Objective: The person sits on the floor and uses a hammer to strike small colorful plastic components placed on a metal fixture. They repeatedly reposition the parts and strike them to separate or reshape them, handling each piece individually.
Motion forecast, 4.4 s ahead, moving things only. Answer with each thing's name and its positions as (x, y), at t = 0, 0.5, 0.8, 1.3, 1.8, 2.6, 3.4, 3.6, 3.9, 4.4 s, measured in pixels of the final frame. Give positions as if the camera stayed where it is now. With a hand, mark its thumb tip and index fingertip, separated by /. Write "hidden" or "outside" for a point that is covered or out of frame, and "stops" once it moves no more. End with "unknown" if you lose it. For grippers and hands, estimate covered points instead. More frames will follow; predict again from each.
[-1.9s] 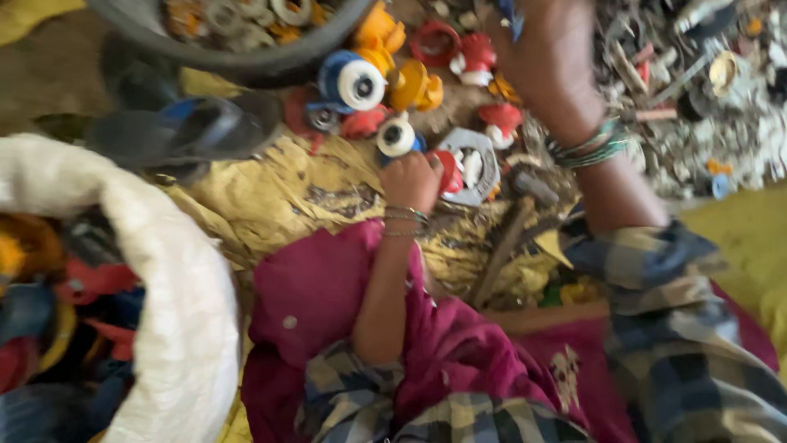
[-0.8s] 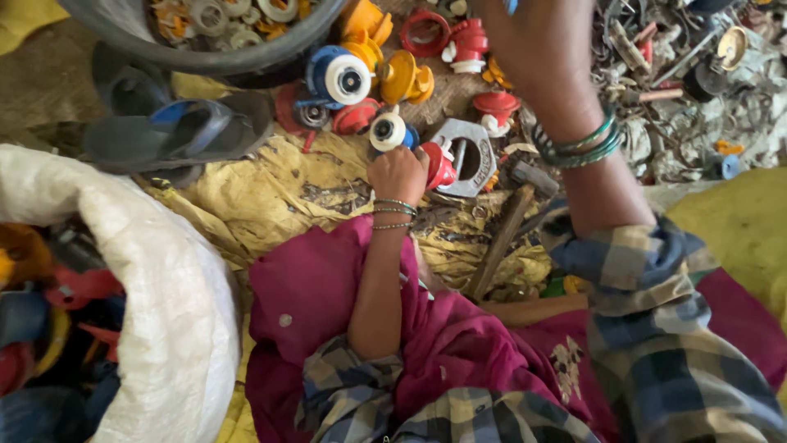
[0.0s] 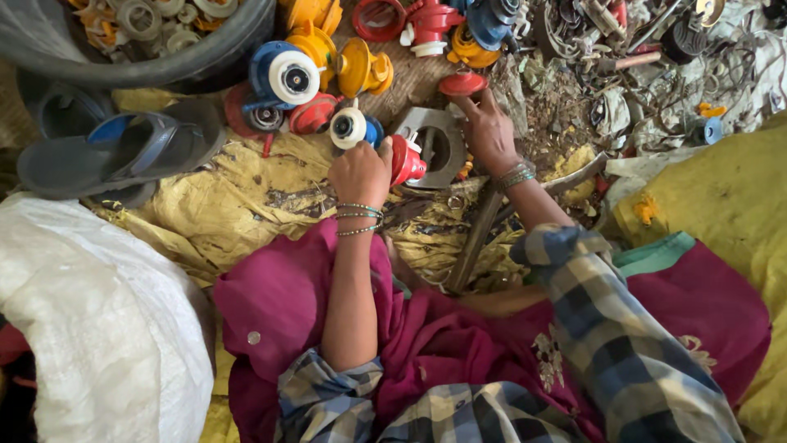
red gas regulator body: (405, 161) (400, 156) (378, 136) (320, 109) (328, 100) (452, 206) (465, 185) (456, 180) stops
left hand: (389, 139)/(370, 161) (381, 133)/(370, 151) (366, 131)/(358, 107) (339, 109)/(284, 91) (327, 108)/(288, 93) (448, 201)/(455, 180) (415, 167)/(442, 148) (437, 168)/(439, 156) (425, 164)/(430, 156) (436, 166)/(439, 158)
right hand: (462, 121)/(460, 94) (485, 191)/(486, 171) (452, 201)/(451, 184) (414, 168)/(421, 156) (433, 34)/(425, 4) (500, 201)/(495, 172) (500, 183)/(486, 180) (511, 180)/(485, 180) (489, 191)/(487, 188) (486, 196)/(485, 197)

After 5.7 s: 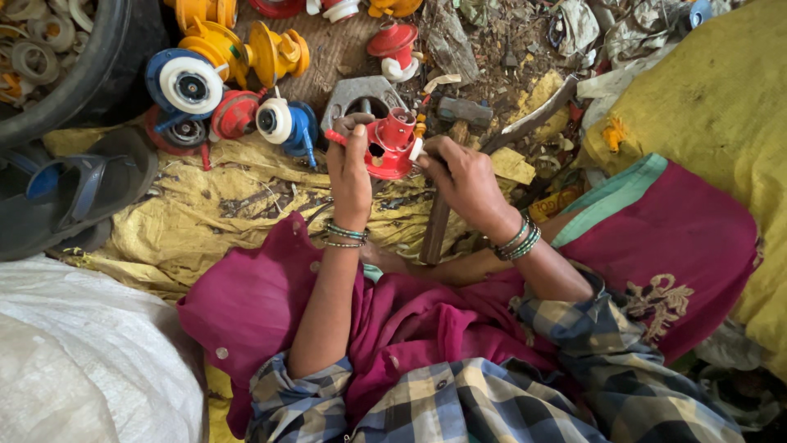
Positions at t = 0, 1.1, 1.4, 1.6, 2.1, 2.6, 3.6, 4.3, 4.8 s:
red gas regulator body: (389, 146) (319, 150) (330, 152) (330, 158) (329, 153) (329, 150) (335, 144) stops
curved metal blade: (532, 118) (532, 118) (532, 118) (532, 118) (519, 115) (522, 112) (352, 116) (462, 69) (387, 94)
left hand: (357, 128)/(371, 122) (296, 139)/(303, 137) (323, 141)/(321, 139) (339, 152)/(333, 149) (356, 161)/(335, 159) (357, 157)/(337, 162) (363, 153)/(338, 162) stops
right hand: (422, 161)/(428, 150) (434, 132)/(433, 131) (499, 100)/(499, 98) (498, 117)/(499, 116) (450, 146)/(467, 152) (462, 135)/(461, 149) (402, 198)/(417, 188) (437, 205)/(452, 186) (419, 211)/(435, 188)

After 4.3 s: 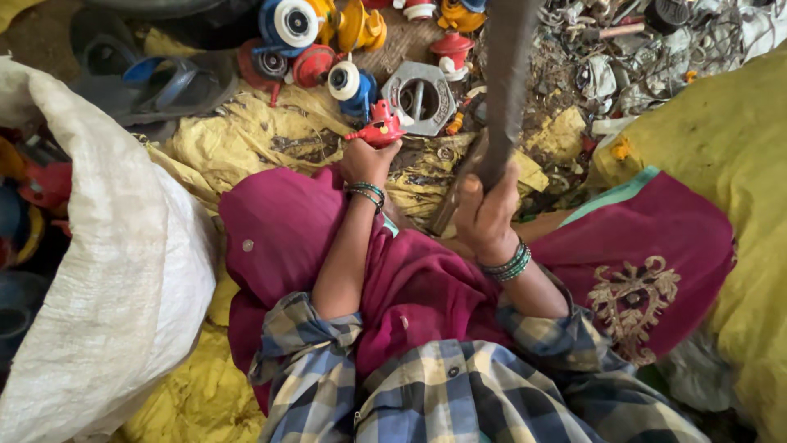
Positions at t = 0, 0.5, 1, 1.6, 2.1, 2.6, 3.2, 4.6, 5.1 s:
red gas regulator body: (380, 128) (380, 127) (379, 126) (387, 128) (391, 116) (407, 126) (443, 150) (432, 164) (444, 162)
curved metal blade: (507, 74) (444, 78) (471, 72) (447, 99) (491, 122) (495, 110) (493, 118) stops
left hand: (402, 139)/(374, 145) (405, 134)/(376, 141) (404, 131)/(377, 135) (389, 128)/(377, 110) (394, 122)/(380, 96) (413, 135)/(399, 105) (438, 160)/(433, 120) (406, 143)/(413, 135) (447, 157)/(437, 130)
right hand: (462, 180)/(478, 167) (447, 179)/(465, 162) (465, 171)/(485, 161) (452, 181)/(462, 186) (469, 175)/(464, 182) (454, 171)/(484, 148) (448, 164)/(470, 139) (448, 171)/(436, 156) (453, 169)/(440, 162)

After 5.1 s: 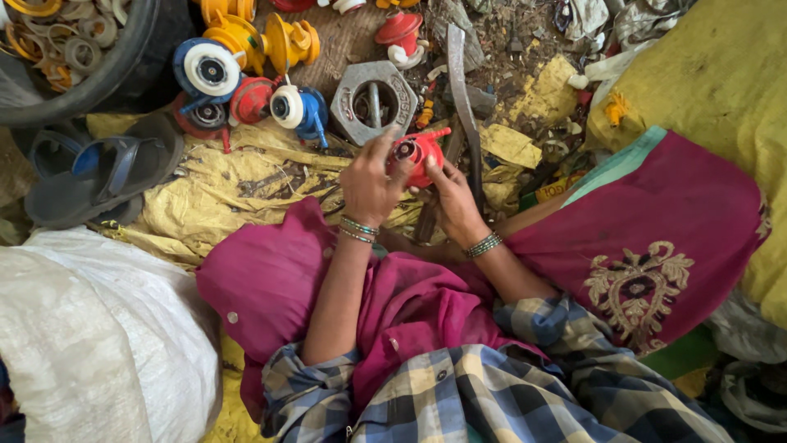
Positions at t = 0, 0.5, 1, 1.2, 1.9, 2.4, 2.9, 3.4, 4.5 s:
red gas regulator body: (418, 158) (416, 169) (350, 126) (353, 128) (346, 120) (330, 118) (361, 115) (362, 114) (353, 106)
curved metal blade: (461, 98) (461, 98) (461, 96) (461, 93) (520, 107) (506, 110) (508, 111) (505, 111) (510, 102)
left hand: (415, 160)/(400, 129) (404, 151)/(391, 156) (319, 120)/(324, 129) (319, 122)/(322, 127) (318, 114)/(327, 122) (296, 119)/(303, 110) (345, 115)/(338, 122) (361, 115)/(346, 126) (314, 91)/(331, 103)
right hand: (432, 160)/(418, 152) (432, 157)/(417, 161) (463, 152)/(475, 144) (462, 152)/(480, 144) (495, 128)/(520, 121) (444, 166)/(478, 159) (440, 173)/(471, 159) (438, 171)/(476, 157) (448, 137)/(439, 148)

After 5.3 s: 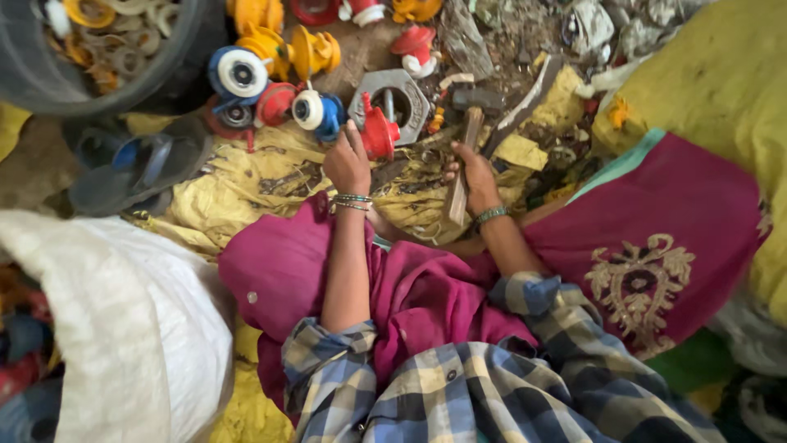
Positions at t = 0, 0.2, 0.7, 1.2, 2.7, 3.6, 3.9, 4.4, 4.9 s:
red gas regulator body: (378, 130) (373, 121) (383, 117) (396, 112) (390, 113) (397, 99) (390, 79) (390, 78) (419, 114)
wooden-handled hammer: (466, 150) (463, 146) (420, 156) (459, 138) (442, 198) stops
round red regulator cover: hidden hidden hidden hidden (517, 27) (517, 6) (431, 88) outside hidden
left hand: (349, 116)/(351, 121) (345, 107)/(351, 118) (362, 99)/(365, 111) (370, 97)/(372, 112) (361, 108)/(388, 117) (362, 91)/(388, 107) (370, 62)/(373, 58) (364, 62)/(369, 56) (387, 92)/(418, 94)
right hand: (452, 137)/(451, 146) (443, 160)/(449, 153) (426, 189)/(442, 163) (451, 184)/(475, 159) (558, 27)/(548, 16) (527, 2)/outside (438, 82)/(435, 76) (230, 188)/(194, 116) (483, 95)/(478, 83)

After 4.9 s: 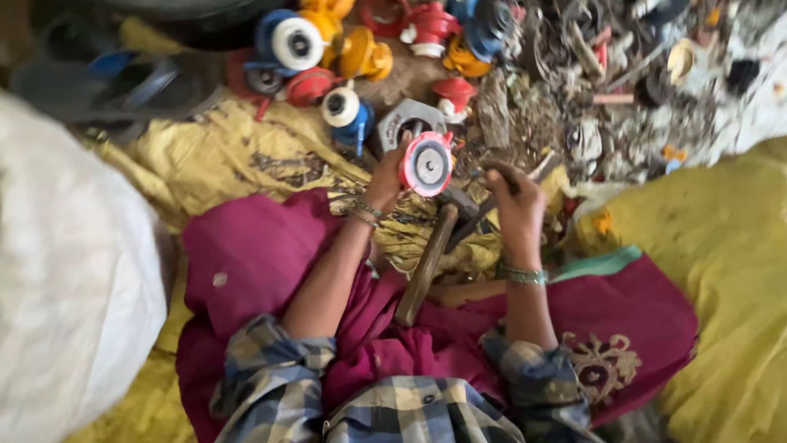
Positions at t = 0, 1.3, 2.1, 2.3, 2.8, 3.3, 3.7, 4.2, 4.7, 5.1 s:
red gas regulator body: (427, 164) (378, 162) (385, 159) (383, 161) (385, 160) (384, 160) (385, 146) (367, 118) (369, 119) (373, 120)
wooden-handled hammer: (432, 252) (430, 247) (462, 195) (426, 197) (441, 196) (460, 193) (466, 224) (445, 232) stops
left hand: (408, 133)/(432, 146) (354, 134)/(365, 160) (351, 133)/(369, 150) (351, 134)/(369, 150) (350, 132)/(369, 153) (351, 140)/(369, 162) (350, 123)/(366, 148) (329, 113)/(354, 130) (331, 112)/(357, 135) (337, 113)/(361, 114)
right hand: (495, 173)/(492, 161) (460, 205)/(460, 204) (441, 211)/(468, 184) (423, 210)/(445, 178) (425, 208)/(452, 177) (442, 204)/(470, 174) (460, 200)/(478, 190) (426, 148)/(408, 133) (409, 134)/(414, 122) (411, 132)/(421, 123)

